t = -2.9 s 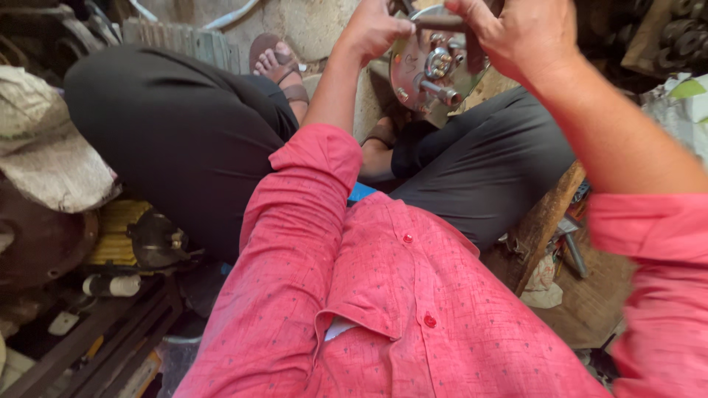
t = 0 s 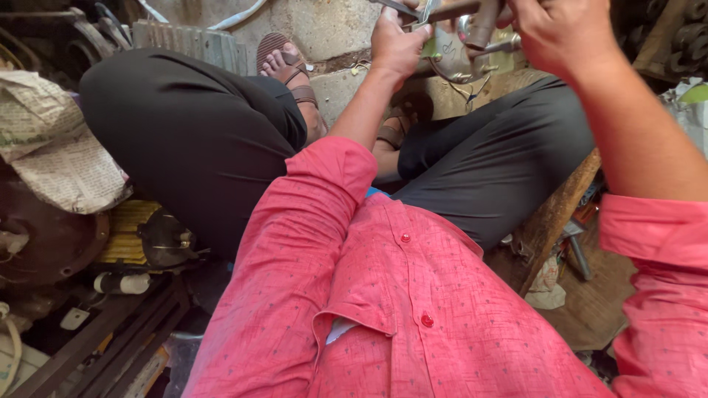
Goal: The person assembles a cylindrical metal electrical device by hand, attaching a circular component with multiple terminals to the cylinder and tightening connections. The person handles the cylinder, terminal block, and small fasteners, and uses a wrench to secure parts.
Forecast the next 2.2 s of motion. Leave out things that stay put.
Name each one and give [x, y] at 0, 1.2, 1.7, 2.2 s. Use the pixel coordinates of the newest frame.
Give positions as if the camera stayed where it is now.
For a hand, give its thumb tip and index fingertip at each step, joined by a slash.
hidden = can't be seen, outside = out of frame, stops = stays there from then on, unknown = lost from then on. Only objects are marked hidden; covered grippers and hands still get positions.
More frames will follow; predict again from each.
rusty T-handle socket wrench: [465, 9] [470, 26] [474, 19] [481, 10]
small metal spanner: [398, 8] [434, 8] hidden hidden
left hand: [432, 24]/[417, 3] [444, 30]/[435, 10] [447, 28]/[438, 21] [445, 26]/[433, 20]
right hand: outside/[507, 7] [499, 55]/[509, 21] [511, 22]/[512, 2] outside

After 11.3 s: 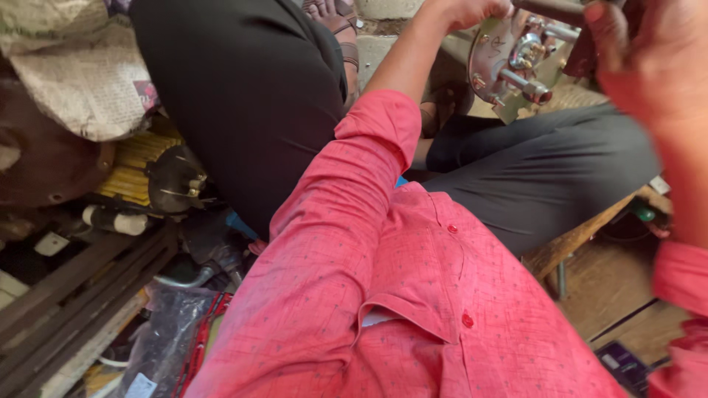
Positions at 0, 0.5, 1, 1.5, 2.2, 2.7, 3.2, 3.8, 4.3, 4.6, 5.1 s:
steel cylinder with flanged terminal lid: [514, 61] [519, 52] [511, 50] [503, 48] [517, 46] [496, 39] [471, 30] [457, 17] [468, 29] [475, 36] outside
rusty T-handle socket wrench: [564, 13] [569, 4] [547, 6] [536, 9] [555, 1] [615, 91] [418, 122] [412, 102] [406, 83] stops
left hand: [527, 9]/[515, 18] outside/[519, 2] unknown
right hand: [603, 15]/[612, 7] [607, 53]/[606, 1] [568, 53]/outside [571, 38]/outside [611, 7]/outside [577, 113]/[613, 111] [401, 136]/[423, 128] [356, 86]/[359, 85] [506, 14]/outside [504, 22]/outside outside

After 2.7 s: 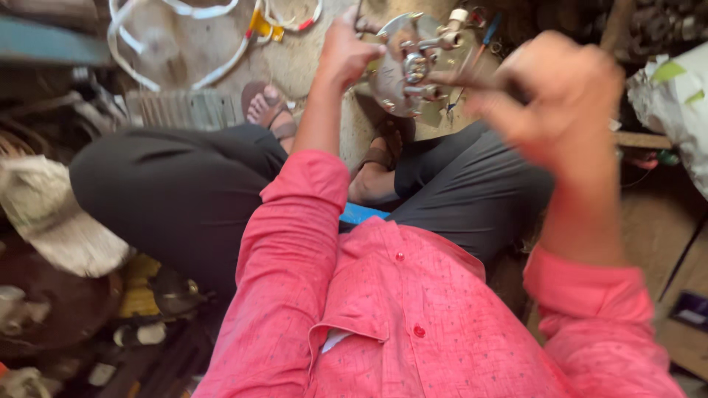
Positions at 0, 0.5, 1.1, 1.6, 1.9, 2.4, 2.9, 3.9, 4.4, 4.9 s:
steel cylinder with flanged terminal lid: [412, 66] [390, 68] [374, 63] [385, 69] [387, 73] [372, 49] [372, 33] [340, 37] stops
rusty T-handle socket wrench: [470, 80] [361, 159] [342, 141] [326, 127] stops
small metal spanner: [360, 15] outside [309, 5] [313, 7] [308, 8] [297, 17] [286, 27] hidden hidden hidden
left hand: [383, 49]/[371, 17] [361, 40]/[338, 11] [351, 36]/[313, 25] [359, 33]/[331, 22] [321, 3]/[315, 19] [306, 23]/[302, 51] [326, 24]/[313, 13] [337, 32]/[323, 2] [335, 55]/[339, 24] [322, 54]/[327, 31]
right hand: [472, 102]/[500, 89] [360, 175]/[377, 161] [319, 149]/[322, 146] [402, 48]/[411, 12] [403, 54]/[409, 20] [387, 40]/[403, 30] [398, 35]/[406, 31] [378, 46]/[378, 27] [338, 16]/outside outside

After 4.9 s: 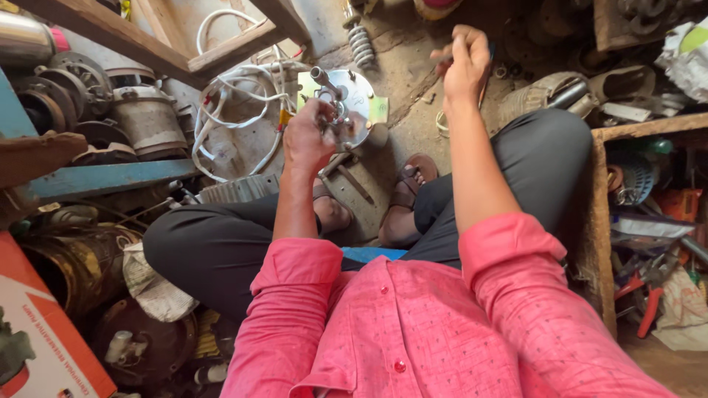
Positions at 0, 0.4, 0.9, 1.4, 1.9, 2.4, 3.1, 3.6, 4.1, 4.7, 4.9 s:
steel cylinder with flanged terminal lid: [343, 111] [336, 105] [377, 100] [364, 116] [360, 117] [359, 120] [360, 124] [365, 115] stops
left hand: [329, 126]/[329, 109] [344, 132]/[321, 109] [324, 119]/[340, 133] [330, 121]/[336, 121] [326, 123]/[324, 120] [327, 140]/[314, 134] [322, 132]/[315, 151] [324, 140]/[312, 142] [326, 137]/[323, 136] stops
right hand: [451, 35]/[448, 30] [357, 103]/[358, 103] [330, 128]/[341, 123] [320, 130]/[328, 125] [358, 167]/[357, 165] [399, 151]/[409, 147] [471, 123]/[477, 126] [323, 116]/[325, 112] [327, 112]/[328, 110] [327, 120]/[323, 115] [333, 123]/[328, 116]

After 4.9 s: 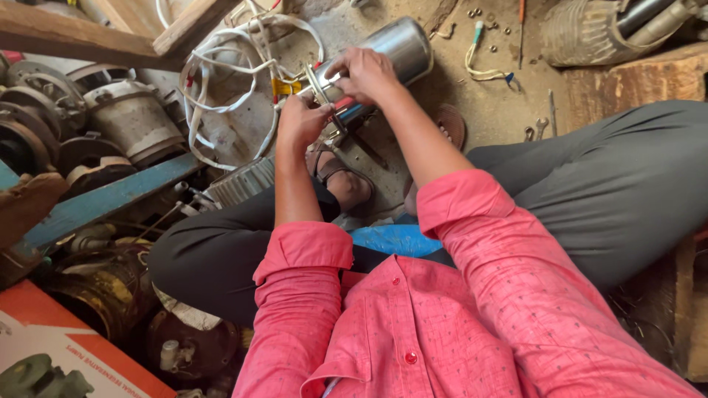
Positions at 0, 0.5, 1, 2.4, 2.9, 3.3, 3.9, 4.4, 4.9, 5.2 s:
steel cylinder with flanged terminal lid: [374, 64] [373, 66] [375, 66] [372, 69] [371, 68] [361, 78] [364, 60] [365, 74] stops
left hand: [332, 106]/[326, 106] [333, 108]/[326, 107] [309, 94]/[311, 89] [307, 95]/[311, 90] [301, 93]/[305, 95] [296, 95]/[295, 87] [276, 75]/[254, 49] [339, 67]/[322, 100] [322, 52]/[331, 92] [321, 53]/[326, 92]
right hand: [335, 84]/[328, 75] [335, 88]/[332, 78] [329, 92]/[328, 82] [321, 92]/[321, 90] [316, 95]/[316, 89] unknown

